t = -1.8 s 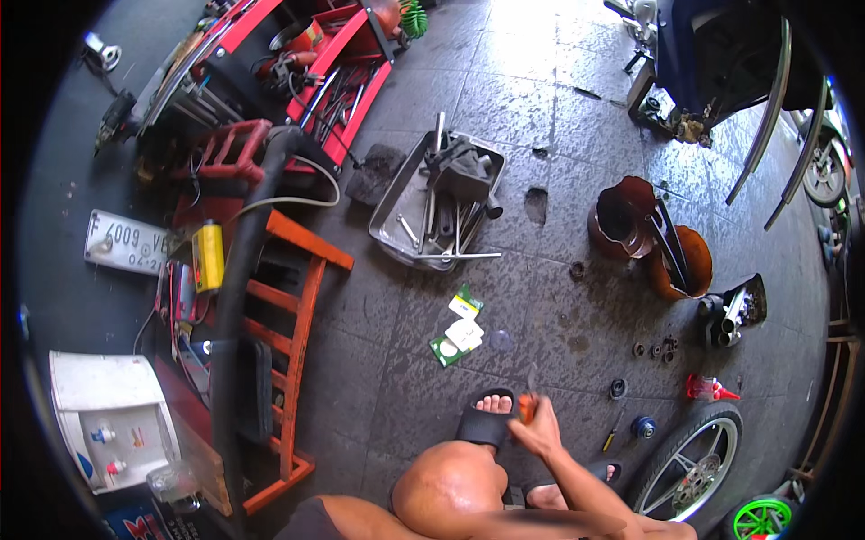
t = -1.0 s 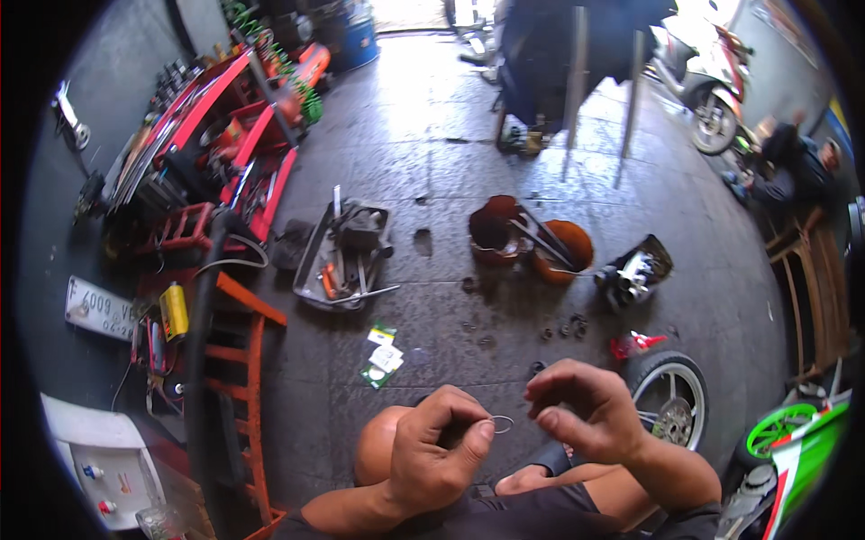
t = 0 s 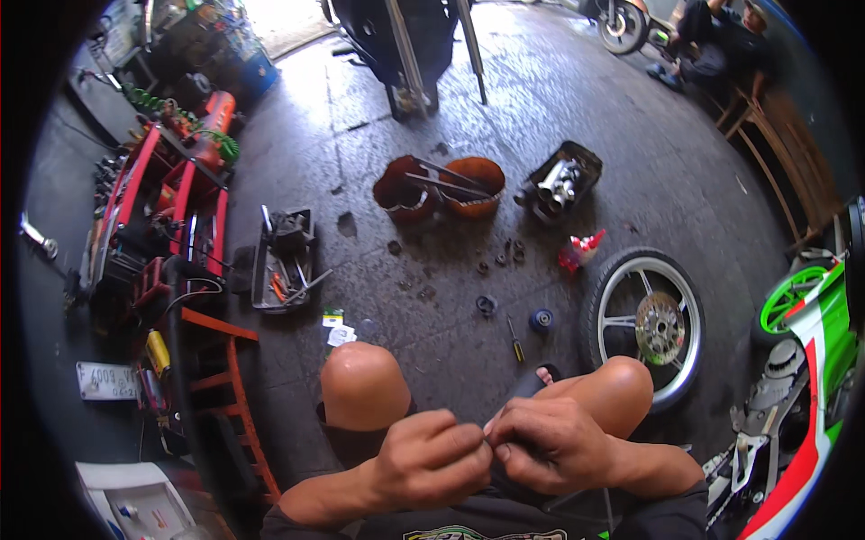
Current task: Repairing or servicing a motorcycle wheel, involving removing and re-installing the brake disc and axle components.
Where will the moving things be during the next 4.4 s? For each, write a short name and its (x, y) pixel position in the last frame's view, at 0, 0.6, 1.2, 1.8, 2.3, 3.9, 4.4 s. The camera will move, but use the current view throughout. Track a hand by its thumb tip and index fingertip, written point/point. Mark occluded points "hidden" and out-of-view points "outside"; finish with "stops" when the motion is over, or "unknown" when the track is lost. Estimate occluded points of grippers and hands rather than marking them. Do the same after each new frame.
yellow and black screwdriver: (516, 343) (516, 343) (508, 329) (499, 314) hidden (409, 352) (423, 356)
black rubber seal ring: (485, 306) (485, 306) (485, 306) (494, 324) hidden (405, 364) (385, 366)
thin wire spring ring: (487, 435) (367, 318) (380, 288) (409, 288) (431, 289) (316, 315) (376, 367)
left hand: (485, 457)/(485, 450) (357, 315)/(352, 320) (374, 285)/(373, 290) (375, 299)/(375, 302) (425, 285)/(426, 290) (305, 316)/(307, 320) (362, 366)/(368, 364)
right hand: (497, 448)/(497, 437) (508, 347)/(520, 325) (478, 325)/(487, 296) (504, 311)/(491, 312) (511, 323)/(512, 319) (394, 387)/(411, 351) (396, 374)/(399, 364)

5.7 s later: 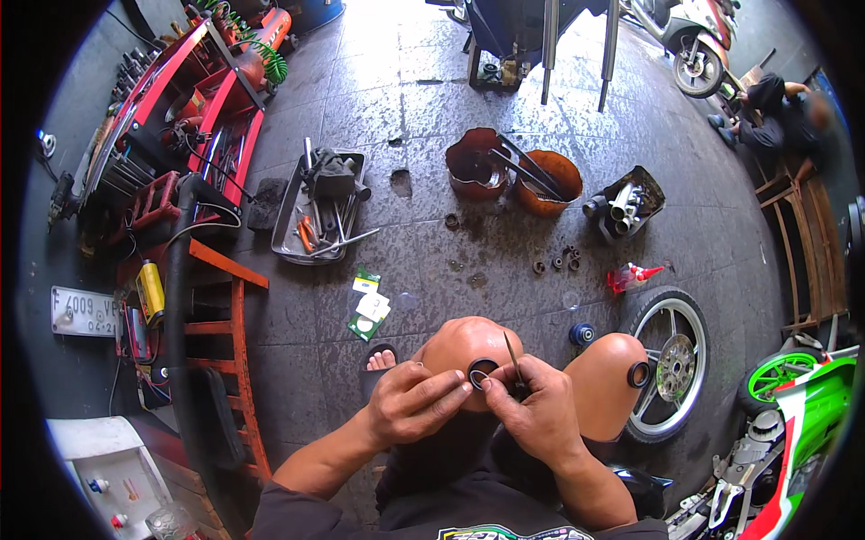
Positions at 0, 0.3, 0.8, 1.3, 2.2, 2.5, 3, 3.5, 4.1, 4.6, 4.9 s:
yellow and black screwdriver: (516, 373) hidden hidden hidden hidden (600, 388) (559, 350) (521, 333) (511, 349) (502, 362) (502, 359)
black rubber seal ring: (482, 374) hidden hidden hidden hidden (473, 350) (523, 349) hidden hidden hidden hidden
thin wire spring ring: (480, 379) hidden hidden hidden hidden (474, 360) hidden hidden hidden hidden hidden
left hand: (451, 397)/(466, 385) (451, 387)/(459, 380) (453, 383)/(462, 375) (460, 376)/(458, 356) (486, 356)/(479, 324) (471, 365)/(464, 329) (522, 355)/(525, 333) (497, 360)/(503, 327) (465, 381)/(468, 358) (468, 374)/(467, 349) (464, 384)/(473, 379)
right hand: (487, 383)/(497, 377) (473, 376)/(483, 354) (472, 386)/(489, 342) (471, 385)/(476, 346) (562, 375)/(567, 347) (579, 408)/(594, 367) (545, 368)/(544, 345) (503, 356)/(494, 344) (483, 384)/(480, 366) (484, 379)/(494, 355) (481, 374)/(495, 351)

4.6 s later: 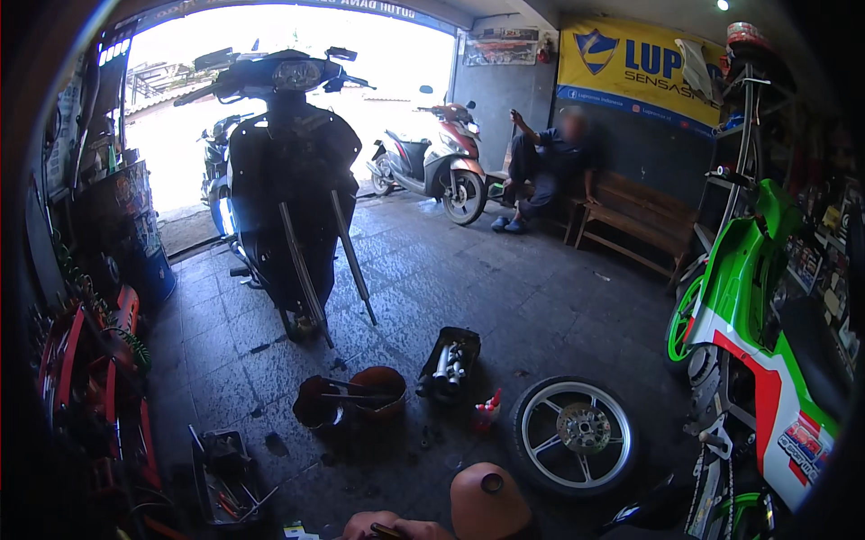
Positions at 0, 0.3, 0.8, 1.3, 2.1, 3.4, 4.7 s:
yellow and black screwdriver: (387, 531) (389, 529) (396, 527) (444, 510) (436, 539) outside (405, 523)
left hand: outside/(362, 534) outside outside outside outside outside/(376, 534) outside/(378, 535)
right hand: outside/(380, 529) outside/(382, 527) (387, 539)/(388, 525) (436, 525)/(435, 512) outside/(417, 536) outside/(400, 537) (394, 539)/(382, 531)

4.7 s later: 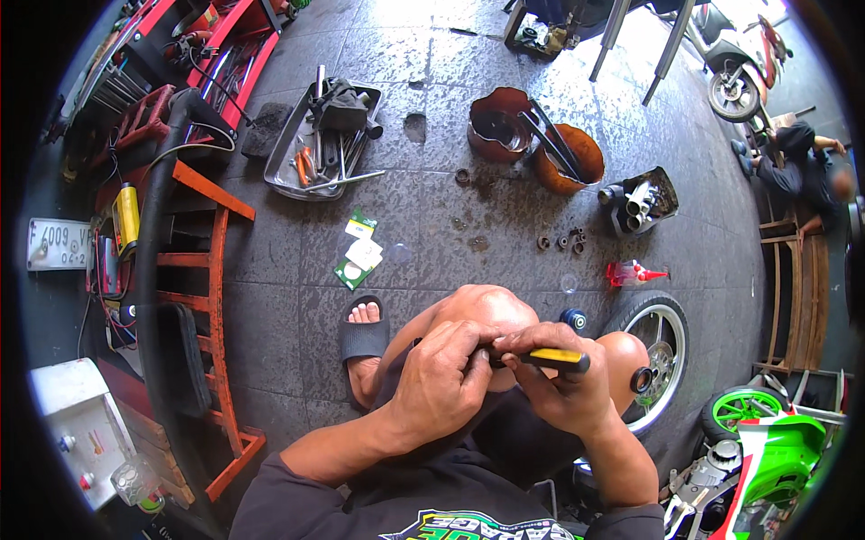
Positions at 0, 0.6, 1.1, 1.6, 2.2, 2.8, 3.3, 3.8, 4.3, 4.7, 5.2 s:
yellow and black screwdriver: (547, 358) (590, 378) (541, 411) (630, 417) (643, 387) (645, 383) (678, 408) (663, 430) (652, 432) stops
thin wire spring ring: hidden (476, 374) (514, 422) (592, 416) (619, 380) (621, 380) stops
left hand: (484, 354)/(494, 339) (422, 377)/(446, 370) (478, 459)/(508, 435) (479, 383)/(494, 361) (597, 391)/(619, 376) (595, 389)/(619, 380) (598, 393)/(622, 379) (602, 393)/(624, 381) (599, 393)/(625, 383) (598, 392)/(624, 383) (599, 400)/(624, 383)
right hand: (510, 361)/(514, 346) (558, 402)/(561, 387) (508, 429)/(511, 430) (604, 420)/(602, 418) (627, 385)/(624, 386) (631, 384)/(631, 386) (684, 408)/(668, 401) (640, 416)/(661, 412) (632, 410)/(652, 410) (630, 407)/(649, 409) (632, 403)/(654, 404)

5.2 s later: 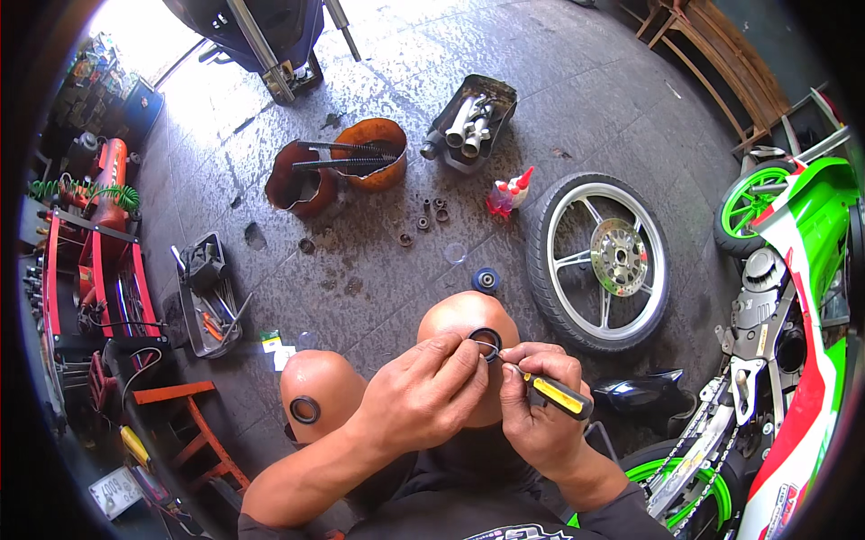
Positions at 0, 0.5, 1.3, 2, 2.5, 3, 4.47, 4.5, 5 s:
yellow and black screwdriver: (546, 387) (525, 355) (453, 312) (586, 273) (573, 325) (535, 341) (449, 246) (449, 244) (281, 263)
black rubber seal ring: (304, 409) (304, 409) (304, 409) (304, 409) (304, 409) (322, 402) hidden hidden hidden
black rubber seal ring: (484, 344) (482, 341) (477, 341) (472, 340) (363, 423) (333, 418) hidden hidden hidden
left hand: (462, 390)/(477, 357) (460, 389)/(475, 355) (453, 376)/(458, 366) (474, 370)/(452, 320) (392, 426)/(342, 405) (349, 405)/(309, 387) (229, 374)/(242, 380) (233, 383)/(245, 389) (298, 418)/(306, 424)
right hand: (504, 371)/(526, 363) (509, 343)/(519, 328) (465, 330)/(456, 300) (556, 312)/(553, 289) (581, 329)/(585, 310) (552, 317)/(549, 302) (467, 251)/(474, 230) (467, 255)/(471, 232) (307, 266)/(320, 258)

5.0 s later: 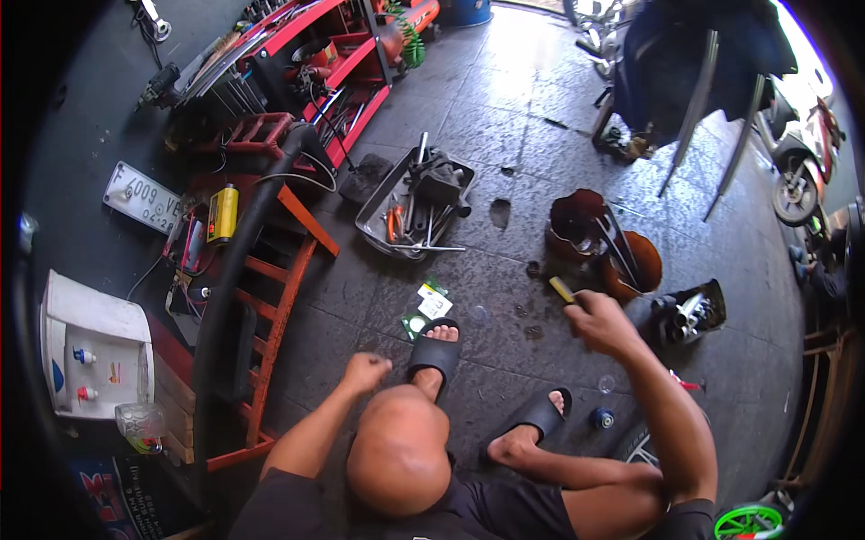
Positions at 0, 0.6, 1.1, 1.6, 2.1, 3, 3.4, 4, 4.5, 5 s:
yellow and black screwdriver: (564, 292) (412, 189) hidden hidden hidden hidden hidden hidden hidden hidden
black rubber seal ring: hidden hidden hidden hidden hidden hidden (622, 278) (558, 295) (464, 316) hidden
black rubber seal ring: hidden hidden hidden hidden hidden hidden (609, 287) (563, 309) (468, 322) hidden
left hand: (392, 363)/(389, 372) (501, 312)/(526, 290) (446, 311)/(441, 312) (493, 307)/(505, 296) (602, 319)/(595, 320) (397, 392)/(482, 303) (597, 202)/(636, 261) (551, 306)/(570, 292) (432, 343)/(415, 331) (427, 343)/(416, 330)
right hand: (570, 311)/(573, 311) (479, 264)/(482, 260) (767, 337)/(785, 310) (748, 473)/(785, 446) (728, 469)/(761, 447) unknown

